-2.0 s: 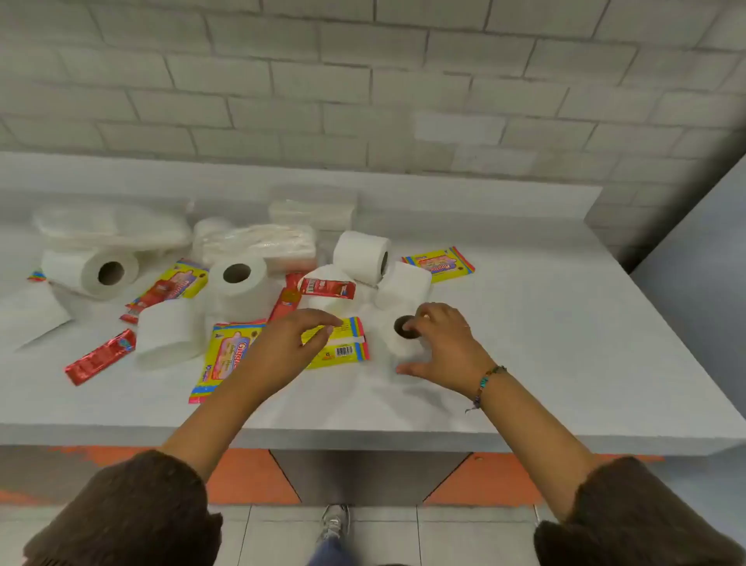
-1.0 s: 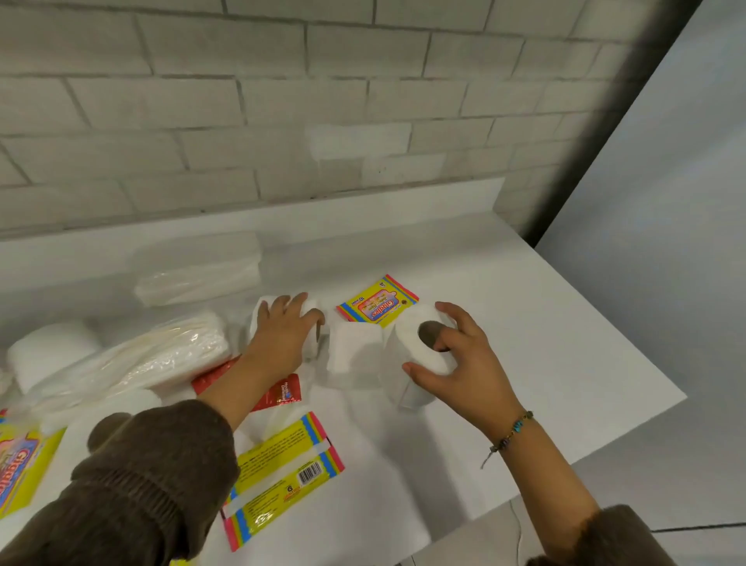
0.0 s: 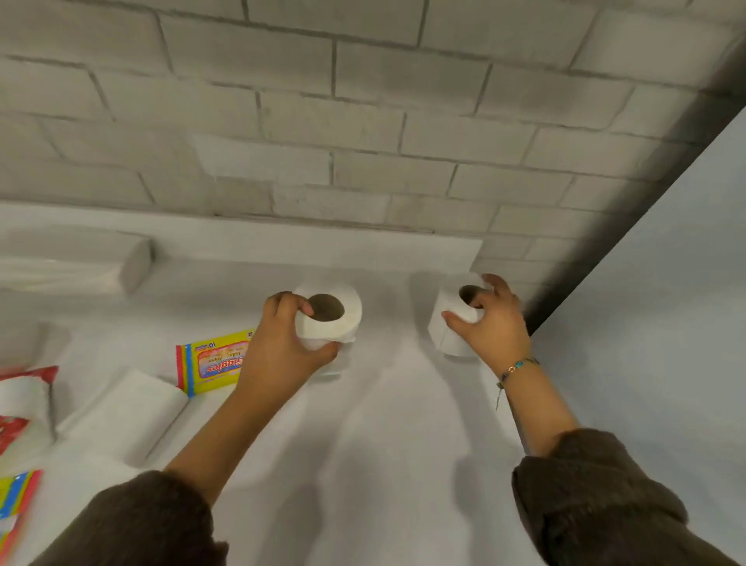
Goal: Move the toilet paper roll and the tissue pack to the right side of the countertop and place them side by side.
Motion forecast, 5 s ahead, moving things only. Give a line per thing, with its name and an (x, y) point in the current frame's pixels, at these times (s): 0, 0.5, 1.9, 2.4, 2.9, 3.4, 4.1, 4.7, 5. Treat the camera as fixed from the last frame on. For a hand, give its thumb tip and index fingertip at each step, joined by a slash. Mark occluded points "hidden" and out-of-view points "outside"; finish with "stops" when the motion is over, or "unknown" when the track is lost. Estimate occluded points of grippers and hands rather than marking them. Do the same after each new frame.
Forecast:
toilet paper roll: (459, 315) (437, 287) (451, 290) stops
toilet paper roll: (328, 317) (333, 319) (393, 279) stops
yellow wipes packet: (219, 362) (219, 362) (219, 362) (219, 358) (238, 366) (279, 340) (273, 296) stops
small white tissue pack: (126, 418) (126, 418) (126, 418) (126, 418) (142, 416) (145, 393) (128, 323) (186, 277) (189, 279)
left hand: (336, 347)/(311, 312) (346, 345)/(323, 314) (213, 325)/(200, 305) (65, 385)/(60, 360) (98, 467)/(137, 410) (118, 419)/(126, 365) (115, 342)/(96, 306) (184, 252)/(152, 265) (83, 297)/(81, 292)
right hand: (444, 314)/(465, 312) (428, 288)/(441, 275) (338, 329)/(345, 306) (223, 378)/(221, 350) (230, 405)/(225, 370) (255, 372)/(269, 343) (247, 322)/(265, 296) (238, 372)/(254, 345) (205, 375)/(219, 347)

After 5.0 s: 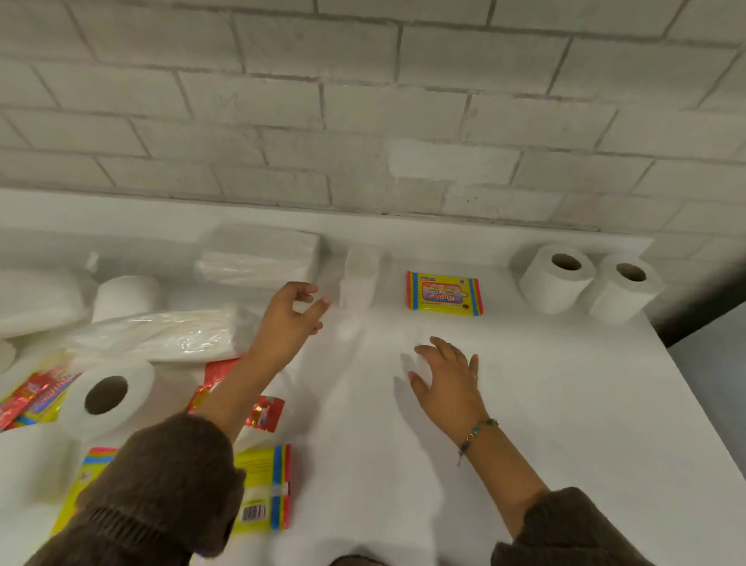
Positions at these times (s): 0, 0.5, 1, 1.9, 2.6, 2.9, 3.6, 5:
yellow wipes packet: (259, 489) (259, 489) (257, 486) (391, 424) (444, 283) (440, 290) stops
small white tissue pack: (243, 405) (243, 405) (243, 405) (297, 398) (350, 330) (344, 323) (404, 323) (332, 242)
small red sachet: (262, 412) (262, 412) (262, 412) (295, 406) (347, 331) (341, 322) (403, 322) (305, 276)
left hand: (326, 295)/(317, 289) (180, 448)/(189, 442) (184, 456)/(190, 443) (304, 445)/(298, 372) (358, 361)/(347, 296) (353, 352)/(341, 290) (410, 353)/(405, 286) (296, 273)/(303, 262)
right hand: (413, 369)/(416, 343) (256, 488)/(273, 476) (291, 538)/(261, 503) (418, 444)/(413, 437) (473, 305)/(460, 286) (457, 325)/(443, 307) (424, 312)/(413, 312) (341, 221)/(364, 212)

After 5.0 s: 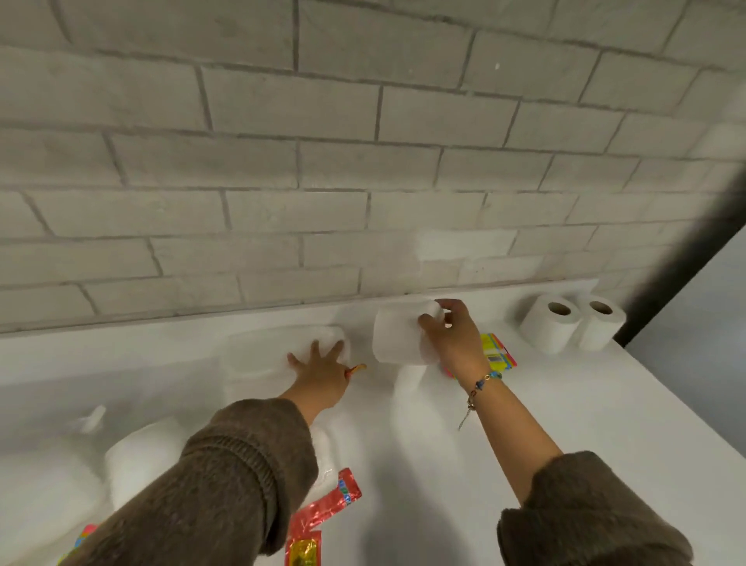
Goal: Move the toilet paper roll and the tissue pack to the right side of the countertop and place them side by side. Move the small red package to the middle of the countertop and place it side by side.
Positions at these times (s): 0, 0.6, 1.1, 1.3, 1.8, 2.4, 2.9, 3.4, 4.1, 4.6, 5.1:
small white tissue pack: (406, 334) (331, 372) stops
small red sachet: (354, 370) (258, 383) (296, 363) (335, 393) outside outside (176, 417) (278, 388) (144, 406) (186, 413) (196, 407)
plastic-wrapped napkin pack: (283, 358) (183, 380) outside stops
small red sachet: (328, 503) (328, 503) (328, 503) (328, 503) (328, 503) (336, 515) (376, 409) (301, 377) (212, 389) (221, 407) (227, 403)
left hand: (347, 369)/(343, 355) (256, 388)/(251, 383) (296, 367)/(288, 389) (330, 390)/(337, 400) outside/(386, 561) outside (183, 400)/(189, 408) (270, 372)/(282, 381) (134, 391)/(146, 404) (172, 401)/(156, 414) (185, 393)/(168, 411)
right hand: (422, 314)/(433, 301) (312, 353)/(328, 336) (365, 372)/(378, 350) (401, 407)/(412, 384) (412, 481)/(414, 456) (362, 504)/(349, 499) (377, 404)/(378, 414) (309, 370)/(308, 375) (212, 382)/(219, 386) (209, 401)/(232, 385) (218, 392)/(239, 382)

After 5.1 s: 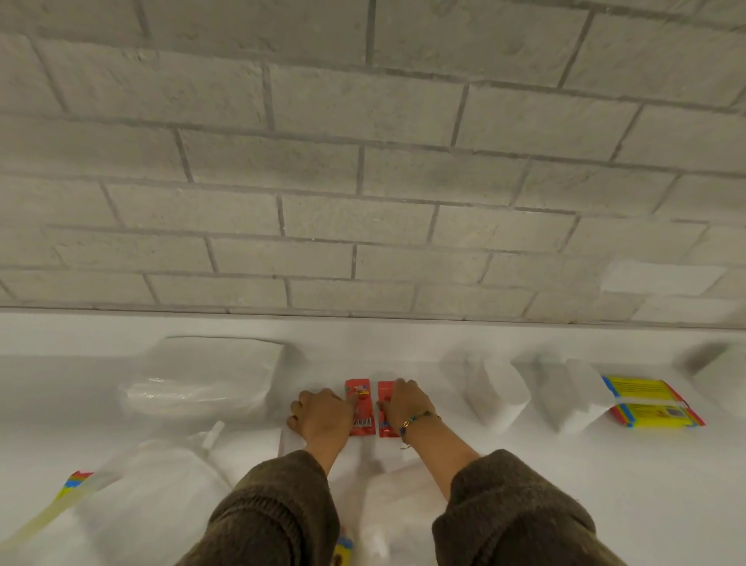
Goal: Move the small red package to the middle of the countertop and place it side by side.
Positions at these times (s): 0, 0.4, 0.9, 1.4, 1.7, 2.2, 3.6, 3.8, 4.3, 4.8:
plastic-wrapped napkin pack: (399, 508) (399, 508) (411, 515) (403, 513) (388, 498) (370, 444) (194, 372) stops
plastic-wrapped napkin pack: (128, 502) (128, 502) (128, 502) (128, 502) (128, 502) (128, 502) (146, 524) (145, 532) (168, 329) (216, 330)
left hand: (351, 391)/(331, 405) (353, 412)/(353, 413) (325, 512)/(339, 519) (298, 535)/(311, 533) (294, 539)/(307, 536) (252, 517)/(268, 514) (41, 553)/(54, 552) outside (14, 386)/(55, 298) (115, 384)/(188, 349)
right hand: (381, 396)/(395, 388) (409, 405)/(416, 395) (480, 552)/(436, 478) (446, 555)/(415, 478) (418, 565)/(408, 466) (411, 485)/(393, 421) (168, 539)/(179, 453) outside/(205, 496) (245, 531)/(255, 451) (272, 517)/(280, 456)

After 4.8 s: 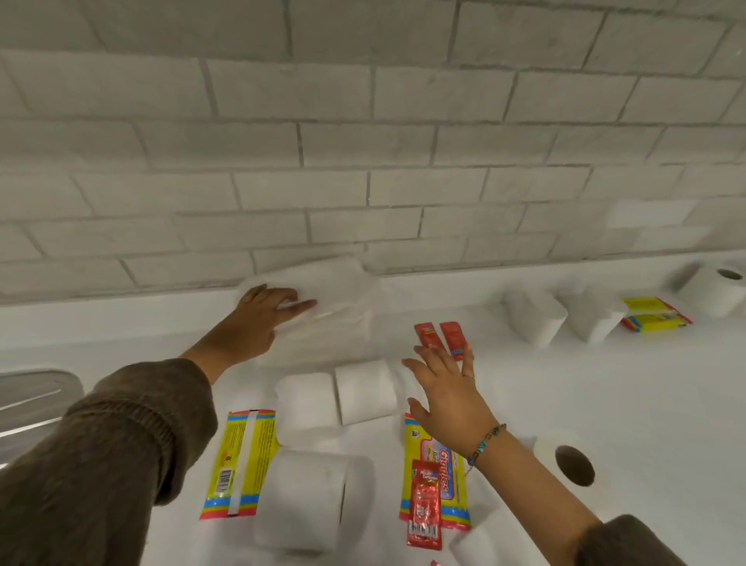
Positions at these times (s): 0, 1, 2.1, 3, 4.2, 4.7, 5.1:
small white tissue pack: (307, 405) (307, 407) (454, 354) (606, 289) (558, 279) stops
small white tissue pack: (366, 391) (359, 389) (589, 377) (725, 375) (589, 279) (622, 274) (621, 277)
left hand: (257, 335)/(311, 302) (293, 440)/(309, 385) (466, 369)/(446, 342) (639, 284)/(609, 290) (594, 279)/(545, 269) (643, 296)/(603, 285) (714, 437)/(707, 420)
right hand: (411, 405)/(406, 366) (379, 410)/(361, 367) (612, 365)/(629, 337) outside (611, 269)/(616, 252) (674, 284)/(671, 264) (689, 382)/(675, 363)

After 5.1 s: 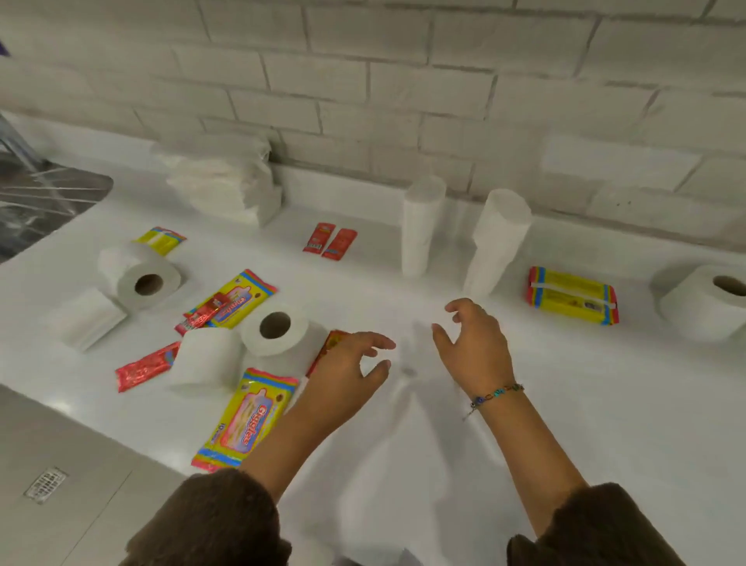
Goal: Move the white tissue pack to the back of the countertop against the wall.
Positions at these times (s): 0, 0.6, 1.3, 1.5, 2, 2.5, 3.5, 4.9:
small red sachet: (328, 349) (325, 355) (331, 355) (332, 357) (361, 333) (359, 272) (358, 246) (358, 246)
yellow wipes packet: (246, 420) (246, 420) (259, 427) (258, 432) (220, 330) (211, 252) (145, 254) (472, 335)
yellow wipes packet: (233, 302) (233, 302) (233, 302) (233, 302) (233, 302) (233, 302) (227, 314) (561, 338)
left hand: (390, 362)/(397, 347) (252, 393)/(258, 381) (266, 433)/(272, 382) (263, 443)/(270, 396) (239, 326)/(229, 298) (219, 253)/(214, 222) (153, 246)/(144, 219) (470, 335)/(459, 283)
right hand: (436, 323)/(447, 307) (309, 361)/(319, 345) (313, 375)/(321, 367) (318, 379)/(326, 369) (352, 362)/(355, 347) (352, 294)/(353, 283) (243, 305)/(222, 278) (563, 374)/(577, 326)

